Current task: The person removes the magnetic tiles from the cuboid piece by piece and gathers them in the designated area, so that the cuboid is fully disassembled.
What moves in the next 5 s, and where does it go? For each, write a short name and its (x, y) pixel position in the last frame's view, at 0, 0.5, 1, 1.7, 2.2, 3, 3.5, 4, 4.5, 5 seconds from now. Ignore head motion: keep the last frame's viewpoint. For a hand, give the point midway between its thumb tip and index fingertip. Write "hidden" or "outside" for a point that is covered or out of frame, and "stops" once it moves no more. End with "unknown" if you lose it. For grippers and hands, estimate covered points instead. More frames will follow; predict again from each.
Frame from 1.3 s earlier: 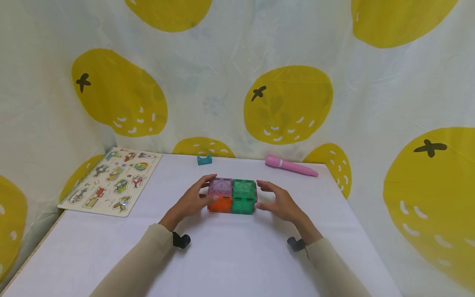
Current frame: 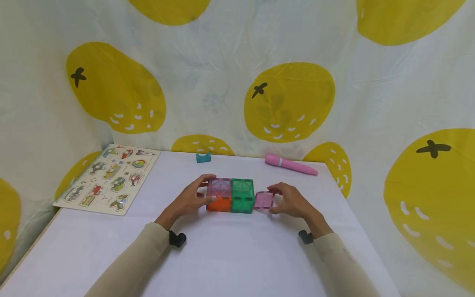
pink square magnetic tile: (264, 200) (266, 184) (264, 180) stops
green square magnetic tile: (242, 187) (242, 187) (242, 187) (242, 187) (242, 187) (239, 189) (242, 182) (270, 173) (289, 178) (289, 183)
right hand: (273, 200) (276, 184) (274, 177) (273, 180) (258, 185) (254, 190) (258, 185) (285, 174) (305, 179) (304, 181)

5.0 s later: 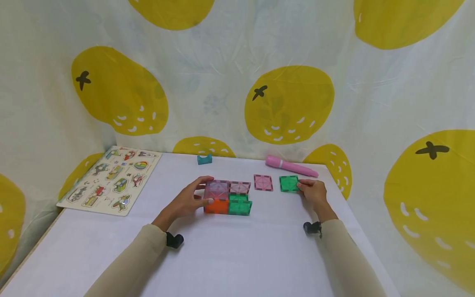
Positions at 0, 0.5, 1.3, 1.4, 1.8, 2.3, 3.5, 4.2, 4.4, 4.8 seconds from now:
green square magnetic tile: (240, 209) (240, 209) (240, 209) (239, 208) (239, 208) (253, 201) (311, 179) (316, 182) (315, 185) (316, 186)
right hand: (305, 183) (303, 182) (257, 206) (255, 206) (254, 207) (269, 200) (327, 172) (330, 175) (330, 177) (331, 180)

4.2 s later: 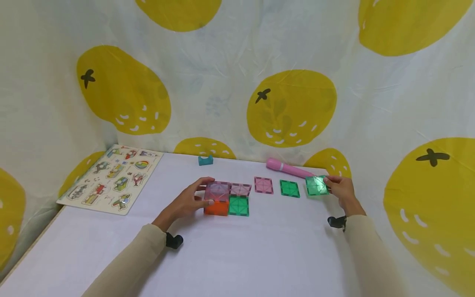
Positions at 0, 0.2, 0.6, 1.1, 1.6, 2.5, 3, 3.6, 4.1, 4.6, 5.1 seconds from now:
pink square magnetic tile: (240, 190) (240, 190) (240, 190) (240, 190) (240, 190) (240, 190) (240, 191) (247, 182) (260, 188) (267, 202) (267, 204)
right hand: (331, 179) (330, 181) (331, 184) (325, 174) (295, 170) (254, 185) (250, 187) (261, 180) (273, 182) (279, 191) (278, 195)

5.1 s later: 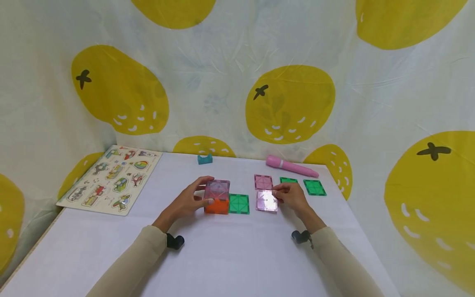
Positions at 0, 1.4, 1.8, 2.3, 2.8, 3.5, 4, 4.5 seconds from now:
green square magnetic tile: (239, 204) (239, 204) (239, 204) (240, 203) (252, 199) (282, 200) (294, 204) (293, 207)
right hand: (278, 192) (248, 203) (243, 206) (244, 205) (258, 201) (287, 203) (299, 205) (297, 207)

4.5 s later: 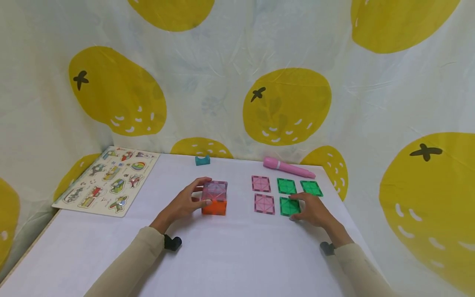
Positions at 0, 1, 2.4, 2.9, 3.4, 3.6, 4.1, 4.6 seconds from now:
pink square magnetic tile: (215, 191) (215, 191) (216, 188) (217, 188) (222, 183) (232, 183) (261, 182) (288, 186)
right hand: (294, 207) (251, 197) (228, 188) (229, 187) (235, 182) (243, 182) (271, 182) (300, 186)

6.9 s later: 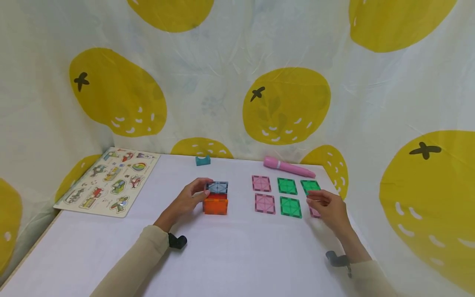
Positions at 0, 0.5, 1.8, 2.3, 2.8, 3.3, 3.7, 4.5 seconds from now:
orange square magnetic tile: (215, 207) (215, 207) (214, 208) (224, 211) (249, 214) (268, 224) (268, 227) (266, 229)
right hand: (313, 196) (271, 197) (228, 205) (237, 205) (263, 208) (282, 215) (282, 220) (258, 205)

